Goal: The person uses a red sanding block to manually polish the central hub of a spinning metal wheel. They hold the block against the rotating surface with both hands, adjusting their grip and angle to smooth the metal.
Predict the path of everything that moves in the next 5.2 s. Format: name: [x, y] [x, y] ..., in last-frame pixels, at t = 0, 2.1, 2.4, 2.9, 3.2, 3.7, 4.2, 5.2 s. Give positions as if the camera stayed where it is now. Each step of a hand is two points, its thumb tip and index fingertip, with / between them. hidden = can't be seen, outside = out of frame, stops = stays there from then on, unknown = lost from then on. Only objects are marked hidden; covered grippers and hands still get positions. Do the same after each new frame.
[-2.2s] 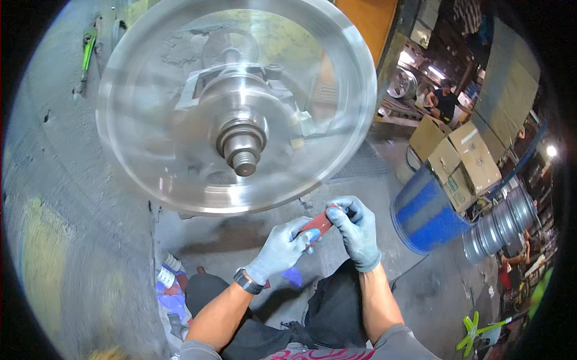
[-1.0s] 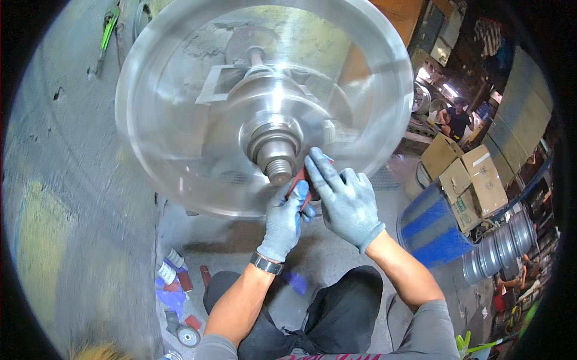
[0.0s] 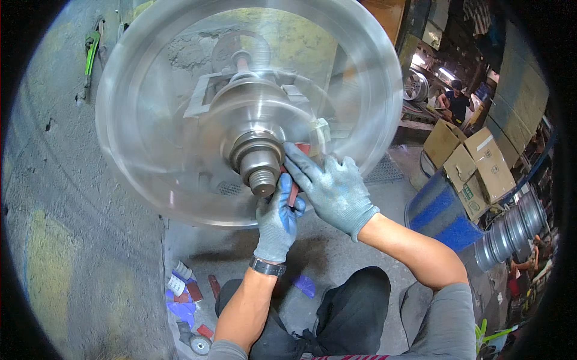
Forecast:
red sanding block: [295, 173] [275, 173] [272, 171] [278, 172] [279, 172] [285, 171] stops
left hand: [281, 178]/[286, 174] [275, 199]/[267, 176] [272, 196]/[263, 174] [279, 195]/[268, 173] [282, 193]/[275, 172] [266, 184]/[275, 167] [270, 183]/[280, 169] [271, 184]/[281, 166]
right hand: [315, 184]/[292, 158] [292, 189]/[282, 164] [290, 186]/[280, 163] [296, 187]/[283, 161] [298, 188]/[286, 164] [302, 186]/[287, 167] stops

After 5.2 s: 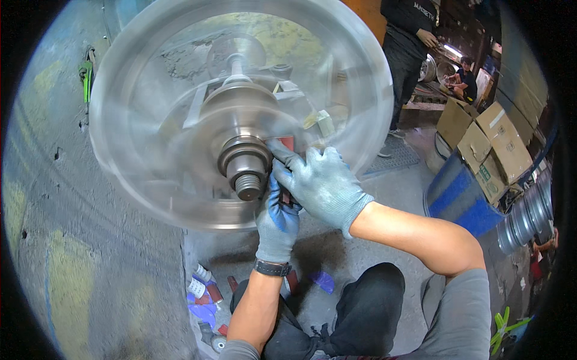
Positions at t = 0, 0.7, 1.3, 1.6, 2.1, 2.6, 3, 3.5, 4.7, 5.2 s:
red sanding block: [283, 168] [290, 167] [293, 165] [294, 165] [296, 163] [296, 165] [297, 165] [291, 170] [285, 169] [284, 169]
left hand: [269, 185]/[278, 166] [277, 181]/[283, 162] [277, 175]/[283, 159] [279, 174]/[284, 159] [281, 173]/[289, 157] [283, 173]/[288, 158] [282, 172]/[289, 157] [281, 186]/[288, 164] [272, 184]/[282, 164] [279, 187]/[281, 167]
right hand: [295, 185]/[284, 167] [302, 182]/[287, 161] [306, 180]/[290, 160] [306, 178]/[291, 157] [310, 177]/[293, 155] [313, 178]/[294, 156] [314, 177]/[294, 155] [307, 185]/[293, 166] [301, 184]/[287, 167] [299, 185]/[287, 169]

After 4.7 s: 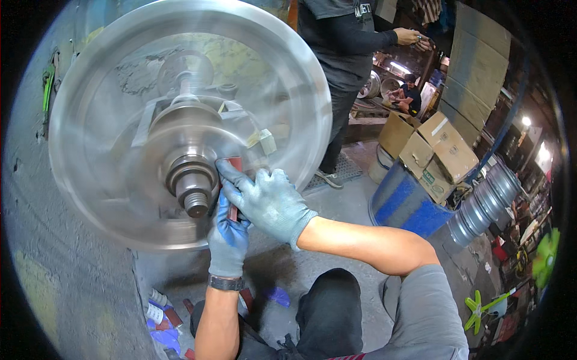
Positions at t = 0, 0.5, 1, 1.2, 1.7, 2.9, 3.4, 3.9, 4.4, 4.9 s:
red sanding block: [231, 186] [230, 187] [230, 187] [228, 187] [232, 189] [232, 214] [227, 218] [229, 220] stops
left hand: [219, 202]/[228, 182] [226, 204]/[227, 185] [218, 200]/[225, 184] [217, 201]/[225, 184] [218, 202]/[227, 186] [223, 219]/[230, 217] [218, 221]/[224, 220] [218, 223]/[223, 223] [221, 223]/[226, 222] [223, 225]/[228, 225]
right hand: [246, 201]/[233, 185] [245, 202]/[233, 186] [247, 202]/[231, 183] [246, 202]/[230, 184] [249, 203]/[232, 184] [409, 123]/[410, 104] [421, 84]/[413, 92] [417, 93]/[420, 83] [416, 95]/[420, 82] [415, 116]/[409, 113]

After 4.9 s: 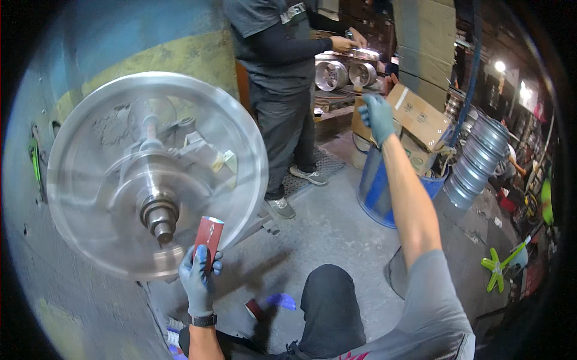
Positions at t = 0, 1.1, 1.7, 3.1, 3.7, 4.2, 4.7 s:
red sanding block: [207, 242] [216, 240] [212, 231] [207, 217] [207, 213] [202, 215] [215, 235]
left hand: [198, 247]/[206, 246] [207, 246]/[218, 244] [208, 239]/[216, 234] [200, 222]/[207, 222] [199, 219]/[205, 218] [194, 222]/[199, 219] [206, 239]/[214, 237]
right hand: [365, 97]/[360, 97] [302, 218]/[295, 217] [240, 251]/[223, 230] [226, 223]/[199, 206] [227, 223]/[200, 204] [220, 223]/[195, 205] [366, 67]/[361, 56]

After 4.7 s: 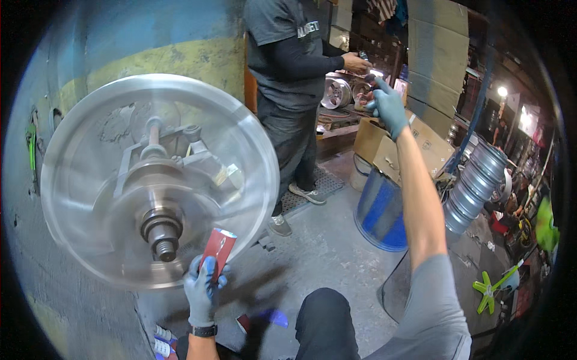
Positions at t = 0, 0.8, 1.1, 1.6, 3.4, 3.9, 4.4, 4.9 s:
red sanding block: [216, 253] [205, 261] [215, 256] [209, 236] stops
left hand: [207, 256]/[214, 255] [200, 263]/[206, 262] [210, 260]/[216, 257] [204, 242]/[210, 238] [195, 237]/[200, 234] [198, 243]/[202, 239] [201, 246]/[205, 240] [196, 246]/[200, 236]
right hand: [379, 93]/[374, 81] [365, 96]/[363, 86] [369, 152]/[366, 138] [233, 253]/[200, 226] [221, 244]/[196, 221] [221, 252]/[199, 226] stops

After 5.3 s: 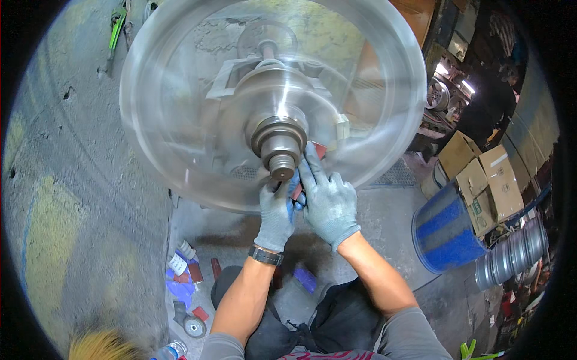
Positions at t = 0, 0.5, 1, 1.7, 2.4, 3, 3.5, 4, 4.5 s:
red sanding block: [307, 168] [308, 168] [308, 172] [311, 176] [308, 178] [306, 177] [280, 171] [271, 161] [284, 169]
left hand: [292, 176]/[296, 169] [291, 175]/[297, 169] [296, 178]/[301, 173] [300, 178]/[303, 180] [300, 181]/[304, 181] [292, 182]/[296, 178] [272, 180]/[273, 164] [260, 175]/[267, 159] [269, 182]/[273, 166]
right hand: [310, 192]/[303, 156] [310, 194]/[307, 154] [310, 201]/[307, 157] [312, 204]/[312, 159] [311, 207]/[311, 162] [305, 206]/[304, 162] [286, 198]/[285, 165] [278, 189]/[278, 158] [288, 198]/[285, 169]

